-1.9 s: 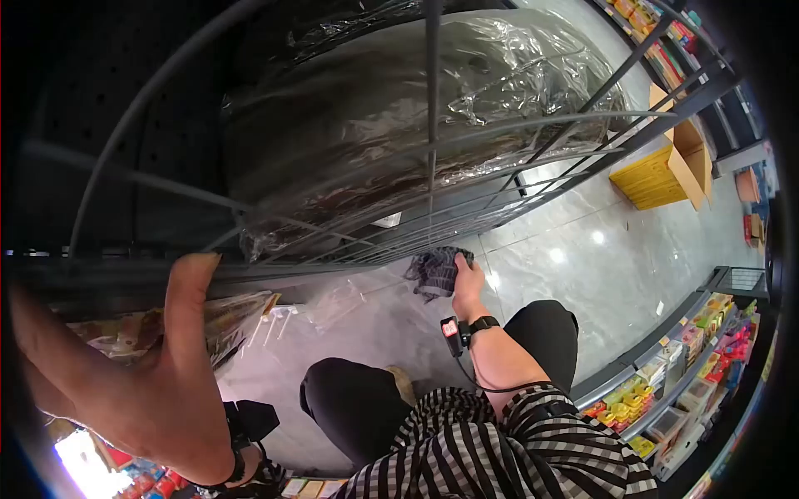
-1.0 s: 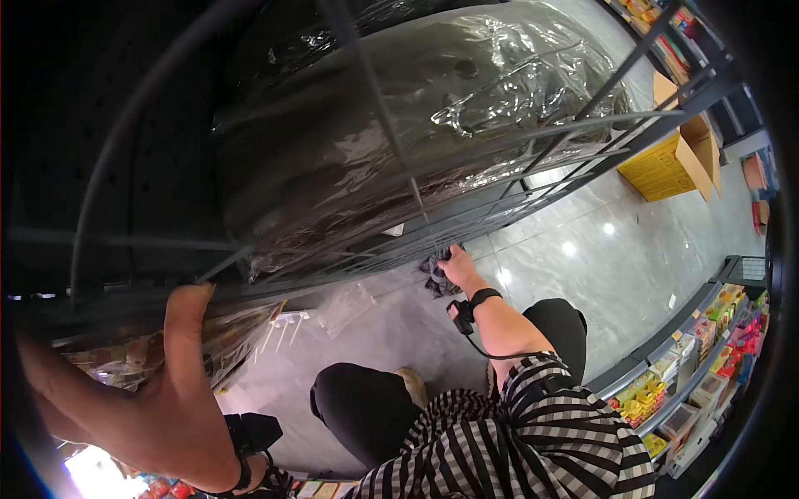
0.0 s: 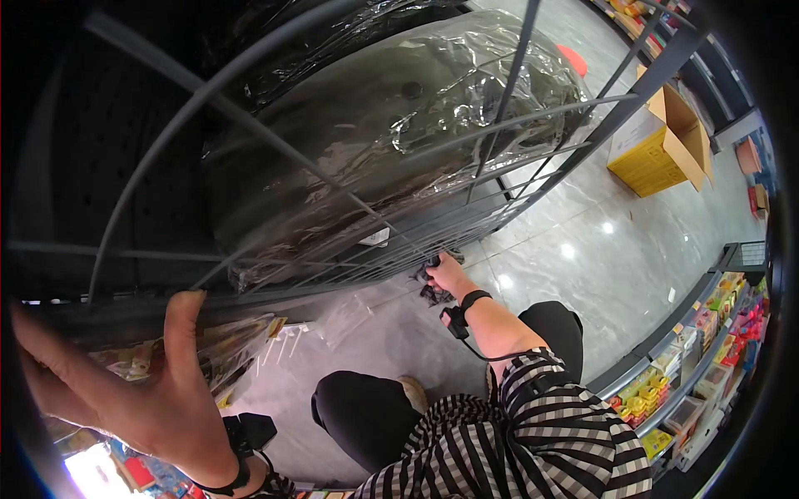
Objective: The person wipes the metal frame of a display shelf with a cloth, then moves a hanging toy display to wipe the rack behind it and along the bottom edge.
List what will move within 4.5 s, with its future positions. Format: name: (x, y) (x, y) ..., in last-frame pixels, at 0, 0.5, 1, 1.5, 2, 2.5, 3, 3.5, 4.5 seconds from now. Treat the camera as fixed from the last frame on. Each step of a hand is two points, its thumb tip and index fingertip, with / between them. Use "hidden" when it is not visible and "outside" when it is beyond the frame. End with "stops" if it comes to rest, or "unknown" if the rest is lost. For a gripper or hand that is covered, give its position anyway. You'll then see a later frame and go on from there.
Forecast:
dark gray checkered cloth: (433, 281) (431, 282) (431, 283) (433, 278) (447, 274) stops
left hand: (158, 290)/(30, 287) (165, 291)/(30, 277) (159, 286)/(30, 273) (165, 288)/(31, 255) (171, 292)/(45, 263) (160, 286)/(29, 248) (160, 292)/(42, 262) (155, 294)/(38, 257) (173, 280)/(41, 241)
right hand: (425, 270)/(430, 264) (444, 271)/(447, 256) (439, 264)/(440, 255) (436, 274)/(439, 272) (469, 256)/(473, 249) (450, 262)/(460, 251) (464, 255)/(472, 242) (465, 264)/(469, 241) (458, 255)/(460, 248)

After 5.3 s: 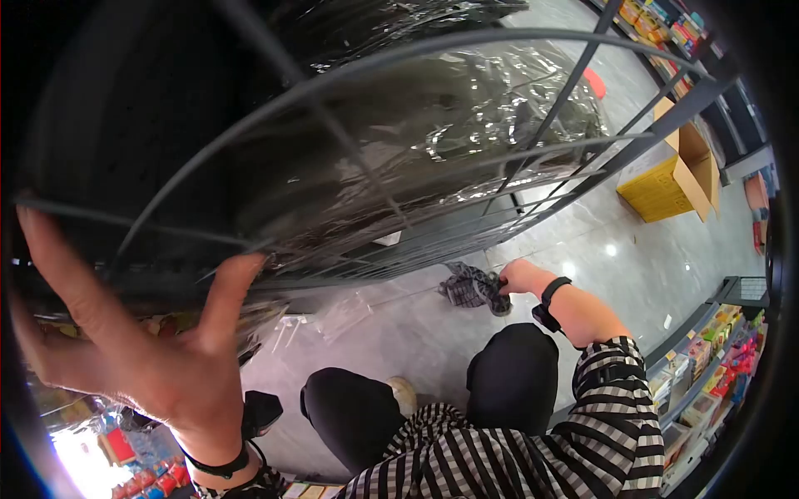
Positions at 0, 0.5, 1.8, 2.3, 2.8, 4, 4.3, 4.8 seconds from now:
dark gray checkered cloth: (474, 288) (482, 271) (489, 269) (494, 265) (497, 267) (530, 238) (524, 257) (519, 252)
left hand: (231, 253)/(53, 183) (200, 246)/(47, 190) (177, 243)/(30, 205) (219, 226)/(56, 144) (162, 234)/(29, 195) (160, 235)/(28, 199) (150, 243)/(25, 209) (139, 245)/(24, 225)
right hand: (500, 294)/(505, 285) (500, 257)/(502, 253) (488, 260)/(489, 252) (501, 281)/(506, 279) (500, 244)/(509, 238) (530, 263)/(535, 252) (513, 279)/(515, 265) (487, 255)/(488, 249)

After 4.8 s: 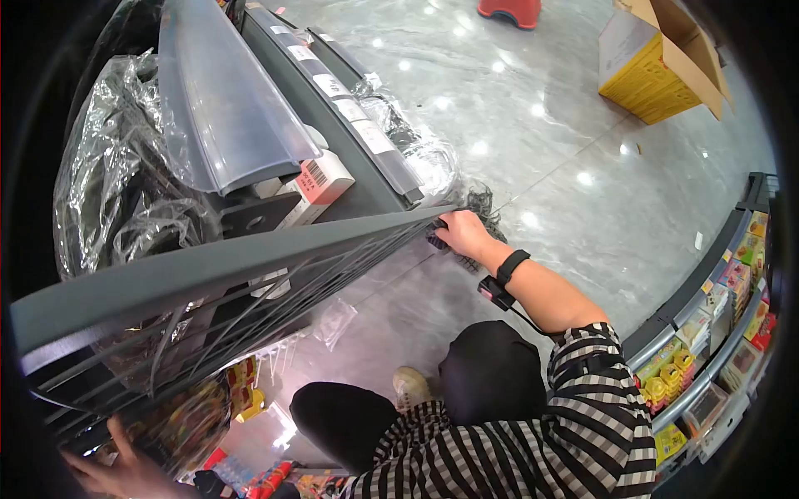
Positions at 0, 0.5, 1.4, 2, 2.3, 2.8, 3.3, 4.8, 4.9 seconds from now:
dark gray checkered cloth: (481, 216) (480, 215) (471, 226) (479, 217) (480, 220) (480, 220) (472, 225) (467, 225) (465, 222)
right hand: (440, 232)/(441, 223) (438, 230)/(441, 224) (434, 263)/(436, 251) (450, 221)/(452, 220) (447, 223)/(447, 224) (445, 225)/(445, 229) (418, 242)/(417, 248) (457, 260)/(466, 251) (445, 264)/(453, 252)

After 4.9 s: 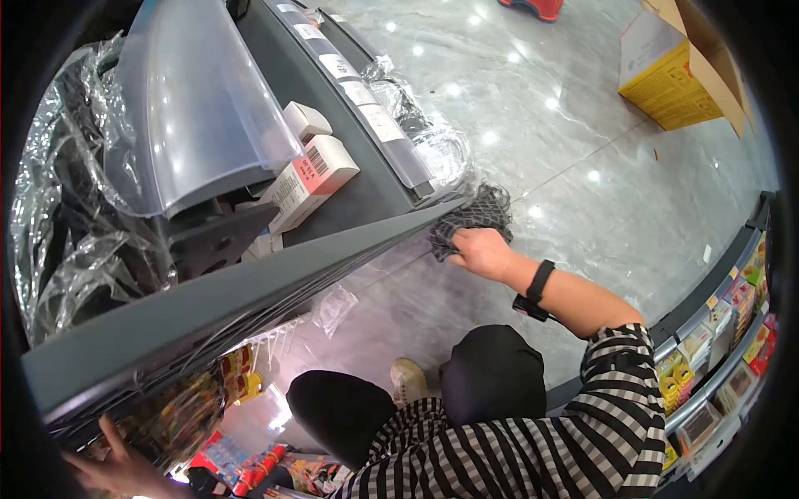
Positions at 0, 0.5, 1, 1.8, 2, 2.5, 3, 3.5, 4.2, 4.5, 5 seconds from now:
dark gray checkered cloth: (474, 217) (473, 215) (476, 214) (474, 230) (479, 225) (479, 231) (474, 218) (476, 224) (482, 202) (477, 223) (474, 227)
right hand: (452, 260)/(461, 247) (414, 254)/(419, 244) (428, 242)/(432, 234) (482, 210)/(477, 199) (489, 230)/(483, 221) (465, 273)/(457, 264) (479, 233)/(472, 213) (492, 214)/(475, 196) (446, 229)/(419, 234) (496, 209)/(462, 204) (488, 212)/(455, 210)

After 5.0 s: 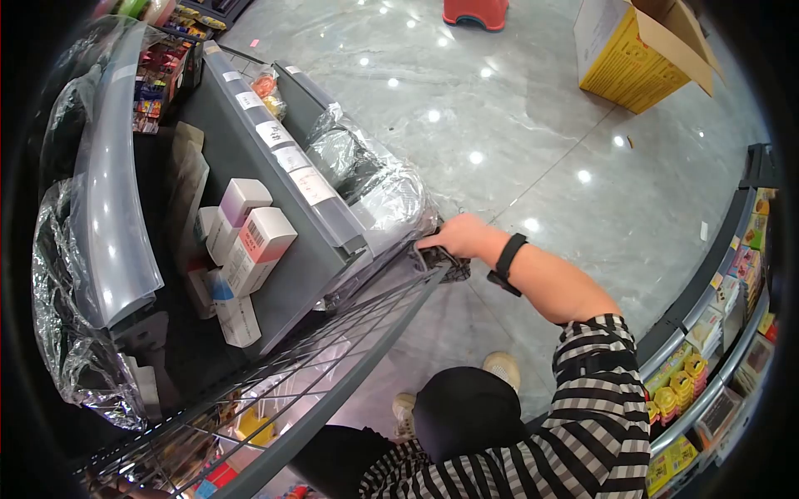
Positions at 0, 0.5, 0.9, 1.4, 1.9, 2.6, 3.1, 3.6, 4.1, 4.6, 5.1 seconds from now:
dark gray checkered cloth: (442, 261) (443, 256) (450, 243) (441, 253) (440, 254) (428, 263) (423, 266) (419, 281) (411, 285) (431, 278) (426, 282)
right hand: (454, 243)/(421, 247) (454, 260)/(438, 233) (432, 274)/(417, 249) (390, 310)/(377, 301) (403, 297)/(388, 286) (366, 312)/(347, 306) (370, 319)/(359, 315) (362, 326)/(335, 314) (368, 330)/(349, 321) (399, 323)/(386, 320) (372, 327)/(348, 312)

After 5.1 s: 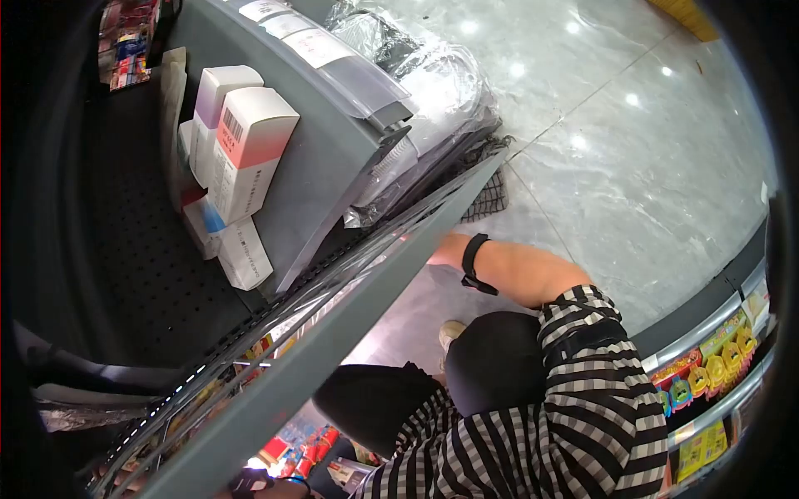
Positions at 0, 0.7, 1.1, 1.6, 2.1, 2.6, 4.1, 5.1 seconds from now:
dark gray checkered cloth: (481, 191) (473, 193) (461, 202) (479, 184) (473, 184) (502, 179) (549, 226) (272, 227)
right hand: (417, 245)/(388, 228) (402, 243)/(378, 232) (467, 196)/(438, 181) (430, 222)/(397, 217) (409, 232)/(387, 235) (503, 135)/(497, 129) (568, 208)/(566, 189) (293, 273)/(172, 141)

